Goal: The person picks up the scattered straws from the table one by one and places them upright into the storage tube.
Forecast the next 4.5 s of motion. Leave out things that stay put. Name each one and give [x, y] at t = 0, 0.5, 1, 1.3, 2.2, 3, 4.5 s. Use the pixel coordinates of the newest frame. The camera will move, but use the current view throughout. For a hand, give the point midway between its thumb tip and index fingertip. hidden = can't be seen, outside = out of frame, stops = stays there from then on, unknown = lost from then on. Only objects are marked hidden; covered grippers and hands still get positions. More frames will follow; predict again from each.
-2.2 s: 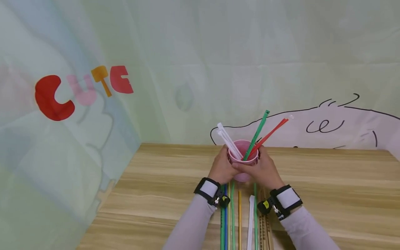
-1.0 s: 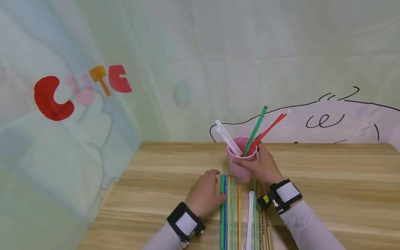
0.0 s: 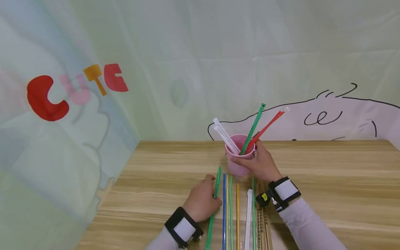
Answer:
green paper-wrapped straw: [214, 208] [207, 193] [206, 145] [211, 118] [225, 142] stops
left hand: [209, 187] [202, 177] [199, 138] [206, 119] [222, 148] [224, 145] [235, 148]
right hand: [232, 149] [231, 149] [231, 148] [230, 148] [229, 148] [230, 149] [242, 152]

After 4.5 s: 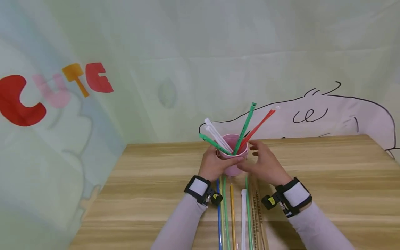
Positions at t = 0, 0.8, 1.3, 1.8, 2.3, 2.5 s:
brown paper-wrapped straw: [261, 218] [261, 218] [267, 211] [274, 205] [283, 158] [288, 132]
right hand: [235, 152] [249, 192] [250, 191] [258, 183] [275, 144] [281, 124]

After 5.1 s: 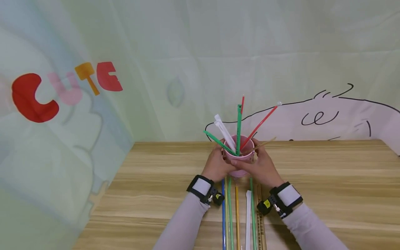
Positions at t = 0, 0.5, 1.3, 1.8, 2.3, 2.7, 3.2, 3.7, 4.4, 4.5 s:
blue straw: [224, 215] [224, 215] [224, 215] [224, 215] [217, 214] [207, 203] [191, 161] [193, 130] [219, 145] [219, 145]
left hand: [230, 151] [227, 151] [212, 182] [215, 191] [212, 191] [202, 181] [180, 150] [183, 128] [213, 144] [214, 145]

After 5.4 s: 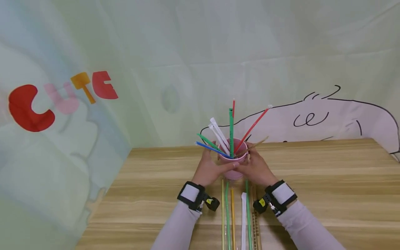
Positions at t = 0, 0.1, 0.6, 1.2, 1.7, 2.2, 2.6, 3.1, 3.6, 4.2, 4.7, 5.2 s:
brown paper-wrapped straw: [257, 219] [257, 219] [257, 219] [257, 219] [257, 219] [257, 219] [257, 219] [261, 217] [273, 187] [270, 136] [266, 134] [253, 136]
left hand: [219, 149] [222, 150] [229, 151] stops
right hand: [226, 152] [226, 153] [224, 154] [223, 154] [236, 157] [248, 195] [247, 205] [246, 202] [265, 168] [258, 133] [256, 130] [241, 141]

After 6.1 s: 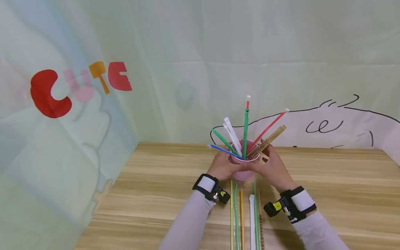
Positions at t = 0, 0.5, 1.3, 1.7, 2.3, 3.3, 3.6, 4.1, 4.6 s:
pale yellow straw: [232, 216] [232, 216] [232, 216] [232, 216] [228, 220] [209, 186] [210, 166] [207, 142] [216, 142]
left hand: [238, 153] [235, 154] [227, 156] [218, 180] [222, 196] [196, 172] [192, 156] [193, 139] [206, 138]
right hand: [241, 152] [229, 153] stops

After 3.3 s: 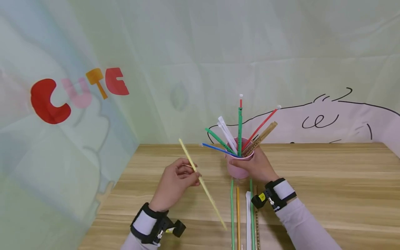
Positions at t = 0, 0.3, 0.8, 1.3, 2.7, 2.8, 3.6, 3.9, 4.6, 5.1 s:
pale yellow straw: [203, 184] [204, 164] [201, 141] [210, 140] [217, 141] stops
left hand: [191, 171] [186, 155] [187, 139] [200, 137] [229, 148] [231, 148] [238, 150] stops
right hand: [224, 150] [224, 150] [225, 151] [225, 150] [226, 150] [226, 150] [227, 153] [229, 153] [250, 198] [249, 210]

